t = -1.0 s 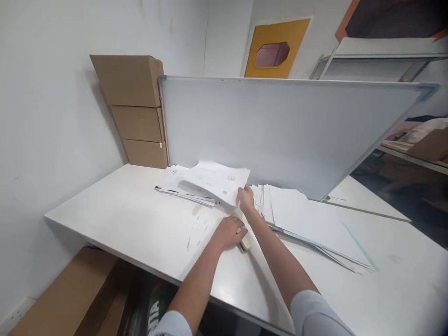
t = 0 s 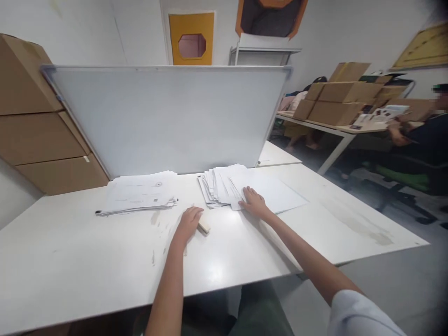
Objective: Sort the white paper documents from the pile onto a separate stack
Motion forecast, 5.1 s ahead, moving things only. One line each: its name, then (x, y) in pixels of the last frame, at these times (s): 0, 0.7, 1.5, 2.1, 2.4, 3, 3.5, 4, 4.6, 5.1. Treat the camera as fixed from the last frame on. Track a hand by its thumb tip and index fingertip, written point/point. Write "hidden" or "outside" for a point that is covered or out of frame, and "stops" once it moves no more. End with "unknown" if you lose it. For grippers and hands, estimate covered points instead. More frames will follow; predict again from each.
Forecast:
white text document with watermark: (266, 189) (246, 181) (312, 193) (291, 255) (289, 258) (284, 256) (274, 279) (245, 267) (247, 274) (245, 275)
left hand: (199, 212)/(204, 211) (199, 210)/(200, 209) (215, 220)/(212, 206) (241, 241)/(218, 225) (242, 243)/(238, 233) (235, 239)/(234, 236) (225, 267)/(224, 277) (201, 270)/(198, 276) (202, 278)/(200, 280) (201, 282)/(201, 280)
right hand: (240, 200)/(241, 188) (256, 202)/(248, 194) (360, 225)/(354, 215) (337, 265)/(322, 248) (337, 267)/(322, 242) (334, 267)/(321, 237) (318, 270)/(303, 245) (280, 244)/(261, 222) (281, 245)/(261, 226) (278, 244)/(258, 226)

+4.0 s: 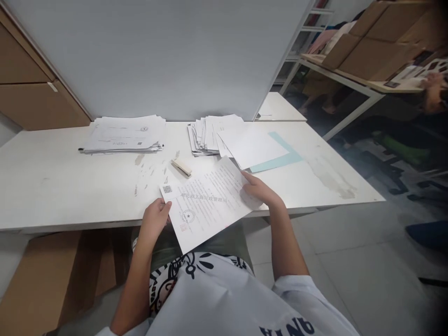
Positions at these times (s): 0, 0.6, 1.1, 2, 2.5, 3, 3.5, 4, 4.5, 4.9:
white text document with watermark: (209, 202) (211, 206) (208, 207) (205, 204) (202, 200) (196, 190) (194, 187) (196, 221) (136, 140) (131, 137)
left hand: (172, 203)/(171, 208) (172, 209)/(171, 210) (171, 210)/(172, 210) (165, 211)/(166, 217) (160, 203)/(160, 212) (189, 160)/(189, 152) (187, 157)/(195, 156) (141, 155)/(148, 154) (133, 168)/(128, 162) (124, 172)/(120, 165)

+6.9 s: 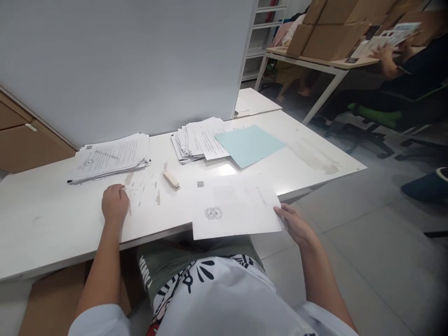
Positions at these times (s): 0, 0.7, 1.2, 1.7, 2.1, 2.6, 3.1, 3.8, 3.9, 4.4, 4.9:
white document with two round seals: (234, 205) (230, 211) (229, 213) (228, 217) (228, 230) (227, 233) (210, 222) (197, 221) (197, 221) (198, 220) (192, 208)
left hand: (121, 192)/(126, 187) (122, 191)/(127, 189) (174, 259)/(175, 251) (184, 241)/(194, 240) (198, 271)/(196, 253) (190, 249)/(186, 238) (172, 242)/(159, 232) (157, 244)/(150, 231) (160, 240)/(153, 227) (165, 235)/(158, 223) (161, 213)/(152, 201)
right hand: (272, 208)/(274, 209) (269, 202)/(262, 206) (272, 212)/(265, 206) (265, 211)/(259, 208) (265, 224)/(257, 210) (258, 215)/(252, 209) (236, 198)/(233, 195) (219, 188)/(214, 187) (218, 188)/(214, 188) (220, 189)/(216, 188) (219, 185)/(219, 187)

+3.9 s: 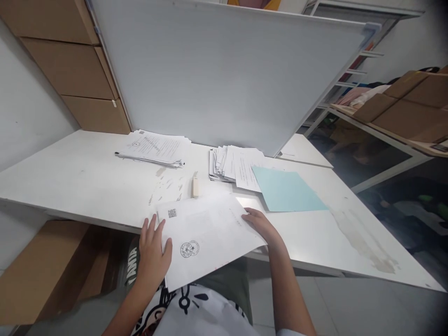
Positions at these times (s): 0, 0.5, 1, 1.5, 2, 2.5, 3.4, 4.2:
white document with two round seals: (209, 237) (208, 237) (208, 222) (213, 220) (214, 213) (208, 223) (165, 124) (156, 151)
left hand: (168, 236)/(166, 220) (173, 234)/(171, 219) (178, 211)/(174, 196) (199, 198)/(198, 182) (210, 178)/(214, 177) (198, 162)/(202, 162) (172, 175)/(168, 170) (171, 175)/(168, 170)
right hand: (241, 216)/(236, 213) (243, 218)/(238, 215) (243, 212)/(241, 214) (243, 215)/(242, 217) (247, 211)/(241, 208) (247, 216)/(239, 214) (192, 137)/(191, 139) (179, 156)/(186, 151)

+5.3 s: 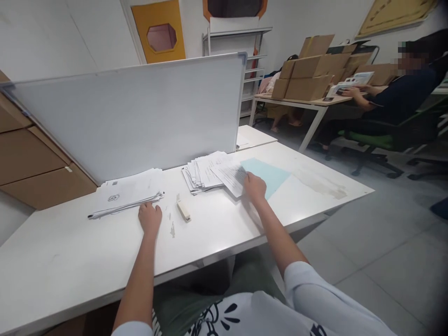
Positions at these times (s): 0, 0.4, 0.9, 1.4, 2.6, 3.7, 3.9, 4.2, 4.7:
printed form with light blue back: (269, 175) (249, 175) (244, 178) (241, 190) (235, 250) (206, 243) (204, 246) (198, 247) (193, 244)
left hand: (156, 206)/(152, 203) (154, 206)/(151, 203) (154, 206)/(151, 203) (153, 204)/(152, 200) (201, 276)/(202, 269) (178, 269)/(176, 265) (177, 263)/(175, 260) (175, 261)/(172, 258) (173, 261)/(172, 257)
right hand: (247, 175)/(245, 175) (217, 186)/(224, 176) (232, 189)/(234, 193) (246, 188)/(248, 194) (266, 229)/(260, 223) (226, 209)/(223, 196) (196, 212)/(191, 199) (177, 214)/(175, 202) (182, 217)/(176, 202)

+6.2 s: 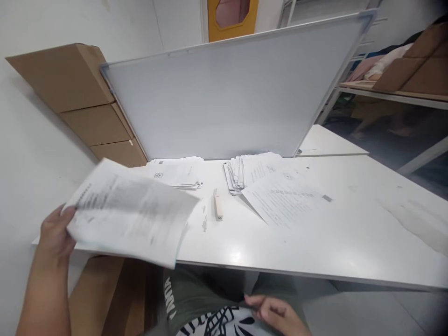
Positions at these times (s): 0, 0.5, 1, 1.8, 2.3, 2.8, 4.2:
printed form with light blue back: (130, 213) (171, 171) (176, 167) stops
white text sheet with QR code: (287, 198) (287, 198) (287, 198) (313, 222) (341, 239) (341, 259) hidden
white text sheet with round seal: (263, 168) (263, 168) (263, 168) (267, 172) (273, 174) (291, 211) (288, 249)
left hand: (84, 208)/(80, 207) (150, 168)/(146, 172) (164, 166)/(160, 159) (249, 200)/(255, 183) (255, 194)/(263, 189) (262, 230)/(273, 225) (243, 260)/(248, 235)

